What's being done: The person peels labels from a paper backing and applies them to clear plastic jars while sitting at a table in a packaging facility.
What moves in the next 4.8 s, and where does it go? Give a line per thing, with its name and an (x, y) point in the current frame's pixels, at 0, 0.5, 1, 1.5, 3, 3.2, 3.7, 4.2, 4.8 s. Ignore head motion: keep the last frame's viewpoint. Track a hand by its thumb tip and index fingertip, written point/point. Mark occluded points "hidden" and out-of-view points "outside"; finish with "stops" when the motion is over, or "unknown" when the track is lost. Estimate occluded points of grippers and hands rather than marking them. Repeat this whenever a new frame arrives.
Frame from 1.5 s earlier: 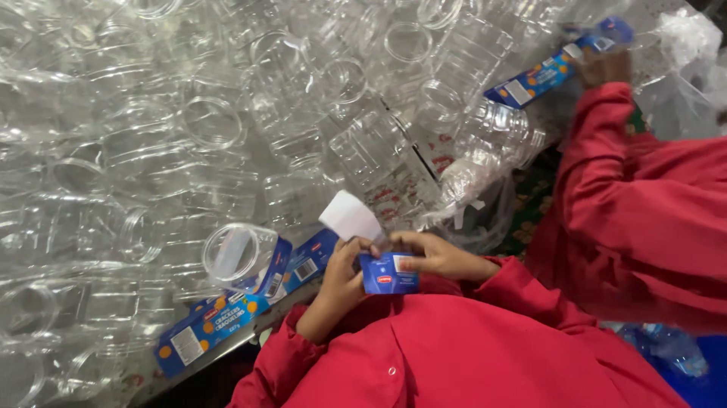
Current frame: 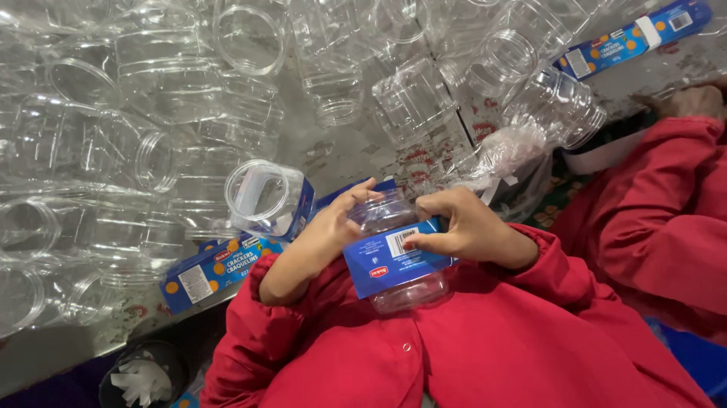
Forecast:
clear plastic jar: (396, 252) (398, 253) (396, 250) (332, 144) (353, 196) (360, 260) (378, 262) (378, 258) (395, 237)
blue cracker label: (398, 256) (407, 252) (605, 246) (507, 220) (556, 119) (494, 170) (389, 259) (393, 259) (387, 211)
left hand: (340, 210)/(378, 188) (381, 239)/(378, 197) (384, 242)/(365, 211) (355, 165)/(332, 125) (323, 195)/(290, 178) (332, 239)/(318, 214) (335, 215)/(358, 193) (362, 256)/(364, 199) (350, 225)/(347, 215)
right hand: (410, 245)/(432, 234) (421, 236)/(442, 235) (623, 211)/(603, 213) (484, 185)/(477, 189) (600, 190)/(589, 155) (540, 182)/(532, 159) (399, 244)/(409, 236) (403, 242)/(421, 240) (417, 239)/(397, 182)

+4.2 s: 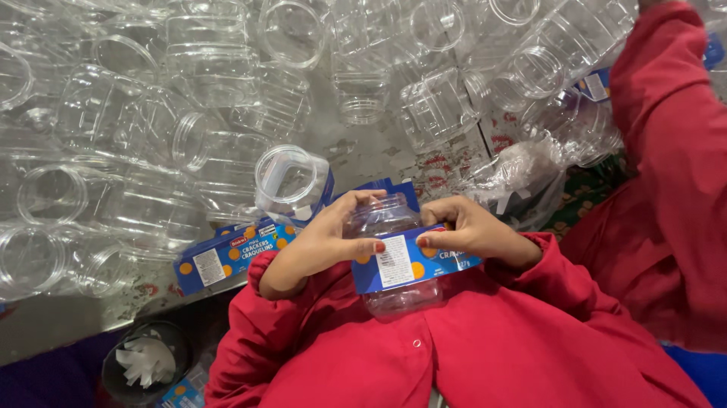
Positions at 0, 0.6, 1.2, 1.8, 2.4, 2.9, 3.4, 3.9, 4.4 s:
clear plastic jar: (394, 255) (413, 236) (400, 159) (412, 203) (342, 220) (259, 337) outside hidden hidden
blue cracker label: (409, 257) (407, 211) (398, 161) (429, 202) (347, 221) (240, 333) outside hidden hidden
clear jar with blue label: (293, 182) (293, 182) (293, 182) (293, 182) (242, 224) outside outside outside outside
banded stack of blue labels: (278, 238) (278, 238) (278, 238) (278, 238) (278, 238) (278, 238) (278, 238) (278, 238) (294, 237)
left hand: (380, 250)/(386, 197) (370, 221)/(367, 211) (364, 212)/(358, 197) (392, 235)/(387, 224) (317, 219)/(318, 203) (211, 361)/(217, 350) outside (350, 336)/(346, 297) (328, 300)/(327, 284)
right hand: (420, 242)/(438, 242) (434, 240)/(419, 184) (420, 206)/(450, 178) (425, 207)/(430, 164) (407, 198)/(400, 196) (395, 200)/(390, 198) (391, 204)/(386, 202) (370, 233)/(367, 194) (367, 232)/(349, 192)

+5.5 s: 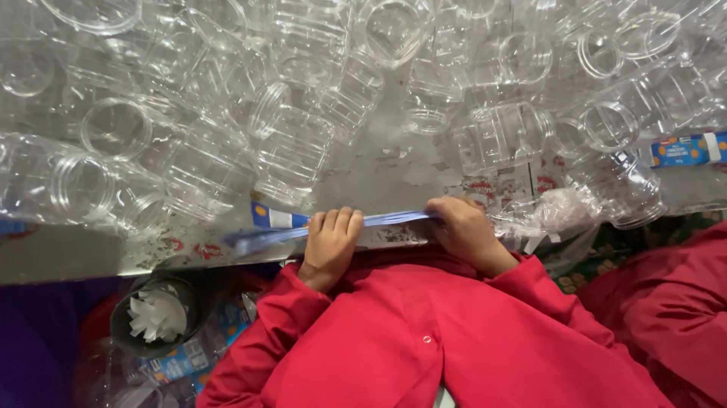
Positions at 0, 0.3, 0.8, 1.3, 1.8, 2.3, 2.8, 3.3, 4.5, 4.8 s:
banded stack of blue labels: (341, 227) (354, 218) (353, 211) (348, 210) (328, 224) stops
left hand: (354, 228)/(357, 209) (360, 220)/(365, 201) (345, 225)/(340, 202) (265, 243)/(256, 225) (162, 228)/(134, 220) (285, 236)/(278, 221) (346, 245)/(346, 208) (340, 250)/(331, 203) (326, 240)/(310, 217) (323, 237)/(302, 215)
right hand: (430, 225)/(428, 206) (445, 217)/(454, 186) (431, 218)/(469, 174) (431, 211)/(448, 175) (470, 186)/(483, 155) (404, 238)/(399, 194) (395, 237)/(388, 200) (398, 237)/(392, 200) (407, 215)/(397, 203) (406, 205)/(400, 197)

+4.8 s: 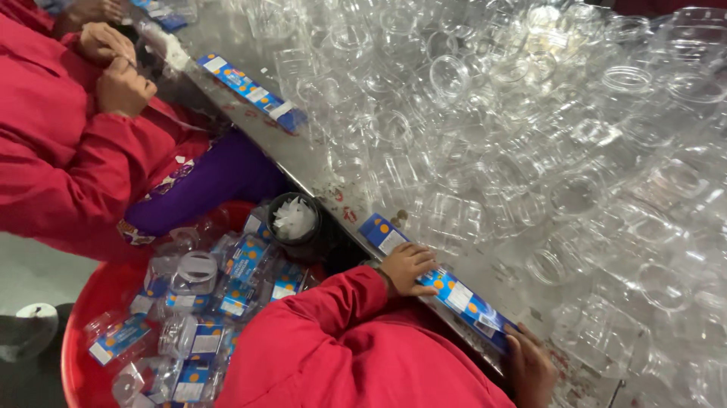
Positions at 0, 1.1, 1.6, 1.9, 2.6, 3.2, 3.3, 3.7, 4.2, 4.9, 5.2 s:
blue cracker label: (483, 315) (488, 315) (556, 352) (505, 357) (489, 360) (493, 363) (500, 363) (497, 364) (507, 365) (513, 345) (529, 364)
left hand: (434, 291)/(436, 265) (433, 295)/(445, 269) (489, 331)/(509, 302) (501, 333)/(518, 317) (490, 337)/(497, 332) (491, 341)/(501, 338) (492, 344)/(503, 341) (503, 340)/(513, 334) (517, 349)/(532, 342) (515, 307)/(517, 308) (528, 329)/(548, 331)
right hand: (512, 338)/(512, 328) (537, 331)/(528, 319) (541, 337)/(547, 325) (526, 348)/(524, 340) (500, 338)/(506, 332) (508, 338)/(509, 336) (533, 337)/(523, 337) (517, 339)/(520, 332) (547, 348)/(542, 346) (623, 392)/(623, 382) (526, 375)/(560, 356)

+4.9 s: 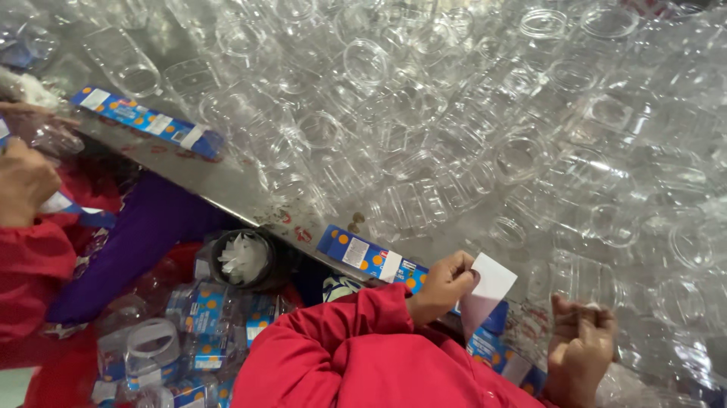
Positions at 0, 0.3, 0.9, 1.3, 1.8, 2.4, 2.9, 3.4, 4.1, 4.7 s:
blue cracker label: (486, 312) (505, 324) (481, 300) (485, 302) (489, 301) (496, 302) (496, 308) (456, 230) (426, 211) (526, 368)
white backing paper strip: hidden hidden hidden hidden hidden hidden hidden (556, 289) (520, 257) (520, 257)
left hand: (477, 276)/(479, 276) (494, 294)/(511, 289) (478, 286)/(497, 268) (495, 312)/(493, 308) (490, 307)/(490, 307) (501, 312)/(497, 309) (501, 309)/(500, 308) (439, 216)/(438, 223) (390, 204)/(385, 205) (473, 318)/(483, 321)
right hand: (587, 318)/(584, 309) (506, 332)/(528, 304) (517, 320)/(512, 325) (511, 323)/(508, 310) (563, 327)/(546, 320) (520, 332)/(512, 333) (519, 328)/(513, 326) (569, 320)/(564, 329) (562, 333)/(562, 321) (589, 365)/(595, 352)

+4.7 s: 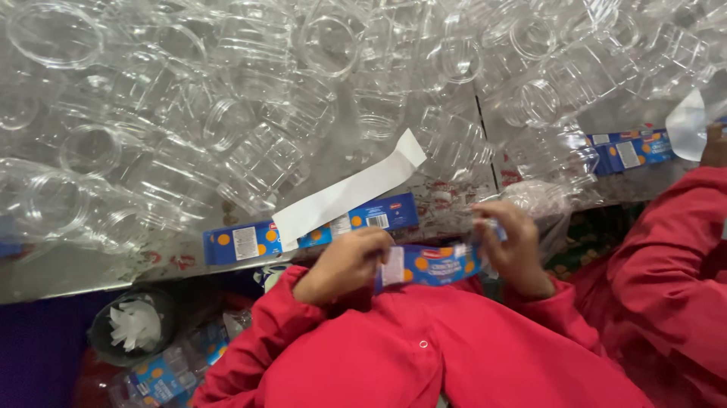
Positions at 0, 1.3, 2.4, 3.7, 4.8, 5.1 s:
blue cracker label: (434, 264) (403, 245) (377, 277) (373, 276) (382, 183) (387, 188)
clear plastic jar: (264, 162) (366, 271) (379, 272) (375, 270) (382, 183) (390, 190)
left hand: (370, 255)/(378, 252) (343, 238)/(332, 221) (355, 241)/(371, 223) (336, 270)/(358, 232) (371, 208)/(347, 213) (379, 210)/(355, 216)
right hand: (477, 223)/(477, 208) (411, 232)/(404, 225) (378, 277)/(365, 261) (412, 264)/(392, 228) (388, 245)/(376, 240) (388, 227)/(380, 204)

